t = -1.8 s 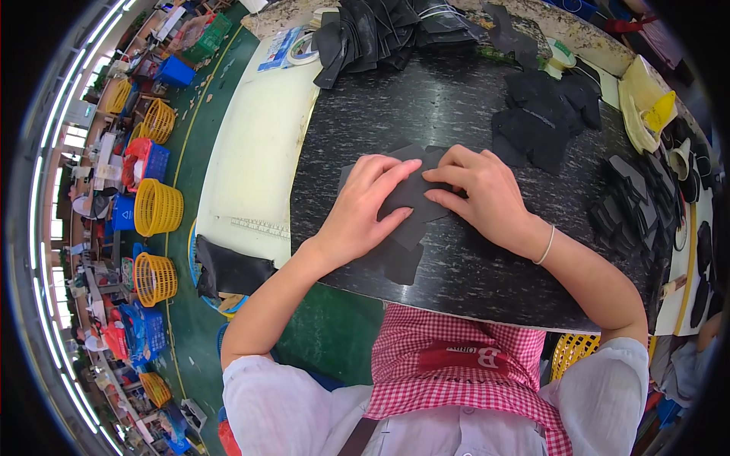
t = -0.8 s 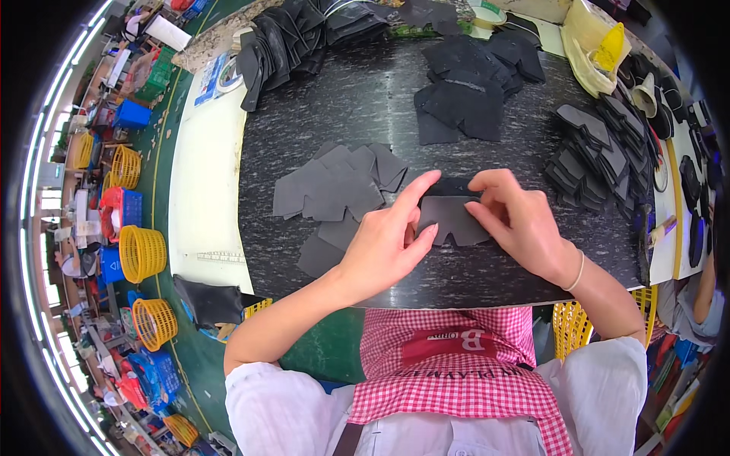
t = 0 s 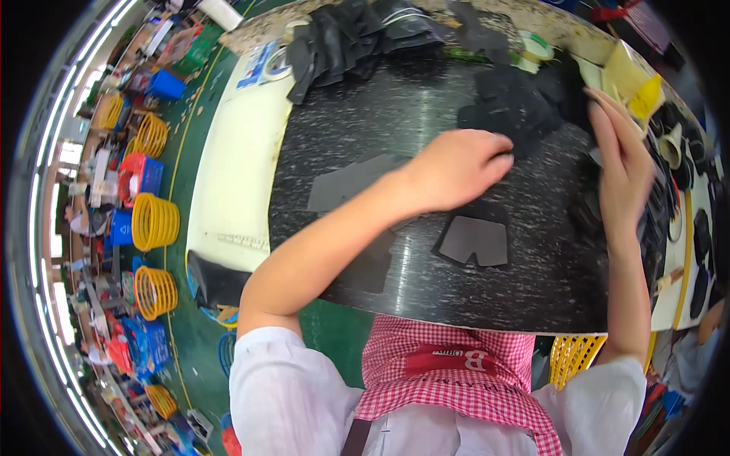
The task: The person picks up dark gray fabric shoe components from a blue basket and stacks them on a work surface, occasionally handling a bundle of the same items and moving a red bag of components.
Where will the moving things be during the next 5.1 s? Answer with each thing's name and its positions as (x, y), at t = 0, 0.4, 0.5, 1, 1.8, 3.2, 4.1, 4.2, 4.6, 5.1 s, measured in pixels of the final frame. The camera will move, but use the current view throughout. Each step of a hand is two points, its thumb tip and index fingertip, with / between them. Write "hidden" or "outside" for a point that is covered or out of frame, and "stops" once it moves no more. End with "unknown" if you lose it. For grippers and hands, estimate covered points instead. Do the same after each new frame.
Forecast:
gray notched fabric piece: (390, 194) (390, 194) (380, 191) (382, 200) (489, 243) hidden hidden hidden hidden hidden
gray notched fabric piece: hidden hidden hidden hidden (354, 183) (361, 181) (230, 179) (289, 180) (485, 226) (485, 228)
black fabric shoe piece: (563, 87) (534, 155) (524, 172) (476, 250) (476, 250) hidden hidden hidden hidden hidden
left hand: (503, 159)/(505, 138) (372, 212)/(374, 148) (377, 216)/(374, 152) (382, 221)/(372, 162) (458, 241)/(474, 217) (367, 198)/(365, 195) (237, 170)/(222, 160) (280, 175)/(266, 156) (464, 229)/(472, 185) (475, 206)/(477, 190)
right hand: (569, 138)/(569, 118) (419, 205)/(417, 177) (407, 194)/(403, 176) (408, 211)/(412, 201) (496, 233)/(500, 216) (416, 222)/(402, 203) (393, 225)/(378, 191) (389, 218)/(380, 179) (502, 234)/(499, 209) (526, 132)/(532, 121)

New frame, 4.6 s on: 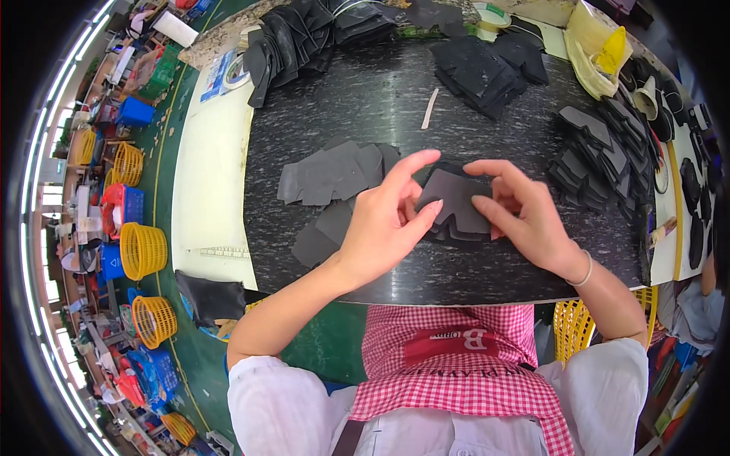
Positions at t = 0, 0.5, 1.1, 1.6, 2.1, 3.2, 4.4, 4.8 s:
gray notched fabric piece: hidden hidden hidden hidden (354, 176) (198, 163) (475, 256) (459, 210)
gray notched fabric piece: hidden hidden hidden hidden hidden (149, 179) (381, 238) (338, 205)
black fabric shoe piece: (476, 74) (476, 74) (467, 63) (515, 23) hidden (451, 178) stops
left hand: (434, 208)/(434, 163) (441, 184)/(440, 167) (501, 123)/(503, 104) (479, 114)/(483, 94) (326, 166)/(324, 141) (174, 177)/(177, 173) (348, 209)/(343, 191) (428, 221)/(428, 159)
right hand: (473, 207)/(467, 182) (483, 100)/(487, 88) (486, 96)/(474, 80) (553, 78)/(545, 59) (403, 209)/(396, 194) (381, 191)/(367, 165) (468, 248)/(454, 216) (461, 208)/(456, 170)

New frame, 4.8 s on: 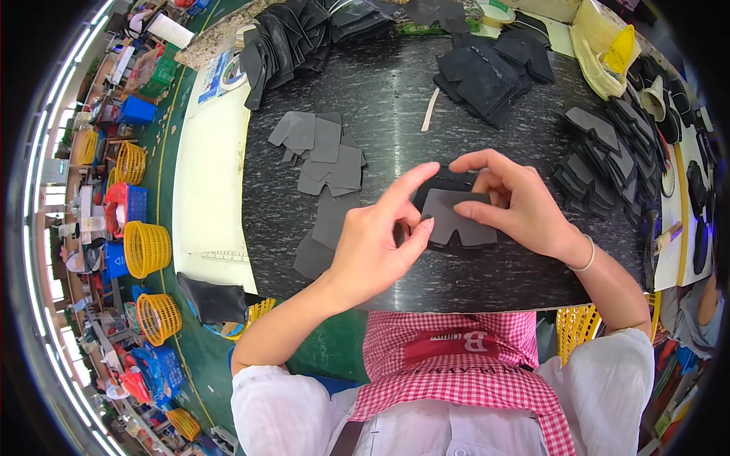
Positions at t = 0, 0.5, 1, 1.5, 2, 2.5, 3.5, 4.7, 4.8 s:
gray notched fabric piece: hidden hidden hidden (428, 151) (438, 157) (451, 215) (455, 212) (466, 212) (466, 212)
black fabric shoe piece: (479, 80) (479, 80) (505, 48) (454, 225) (454, 225) (454, 225) (454, 225) hidden hidden
black fabric shoe piece: hidden hidden hidden (480, 83) (480, 83) (480, 83) (480, 83) (488, 69) (541, 21)
left hand: (427, 227)/(427, 164) (426, 225)/(424, 191) (475, 94)/(474, 83) (421, 131)/(421, 83) (454, 196)/(435, 153) (430, 187)/(429, 182) (430, 206)/(434, 157) (514, 157)/(513, 129) (503, 155)/(507, 125)
right hand: (461, 214)/(456, 175) (470, 156)/(476, 131) (528, 58)/(517, 52) (448, 168)/(445, 134) (455, 192)/(448, 119) (465, 206)/(453, 134) (475, 209)/(474, 191) (539, 69)/(529, 59) (573, 78)/(566, 60)

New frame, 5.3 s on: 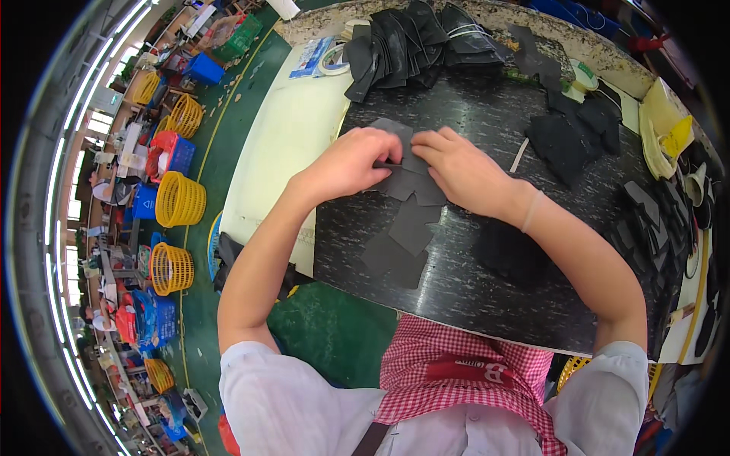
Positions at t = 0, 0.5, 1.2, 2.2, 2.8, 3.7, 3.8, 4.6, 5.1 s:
gray notched fabric piece: (388, 160) (443, 224) (502, 305) (514, 252) hidden hidden hidden hidden hidden
gray notched fabric piece: hidden hidden (419, 151) (419, 151) (411, 152) (315, 113) (416, 153) (527, 244) (527, 244)
black fabric shoe piece: (559, 146) (559, 146) (559, 146) (556, 142) (517, 254) (517, 254) (517, 254) (517, 254) hidden
black fabric shoe piece: hidden hidden hidden hidden (573, 150) (573, 150) (573, 150) (573, 150) (597, 118)
left hand: (379, 180)/(394, 158) (432, 215)/(438, 196) (484, 296)/(494, 274) (557, 209)/(571, 186) (391, 162)/(399, 146) (284, 118)/(283, 114) (375, 151)/(377, 140) (491, 219)/(487, 210) (557, 195)/(565, 175)
right hand: (435, 169)/(421, 149) (473, 237)/(477, 230) (518, 308)/(535, 288) (572, 152)/(563, 149) (432, 190)/(431, 170) (417, 177)/(413, 158) (444, 176)/(440, 172) (559, 190)/(563, 170) (618, 131)/(613, 123)

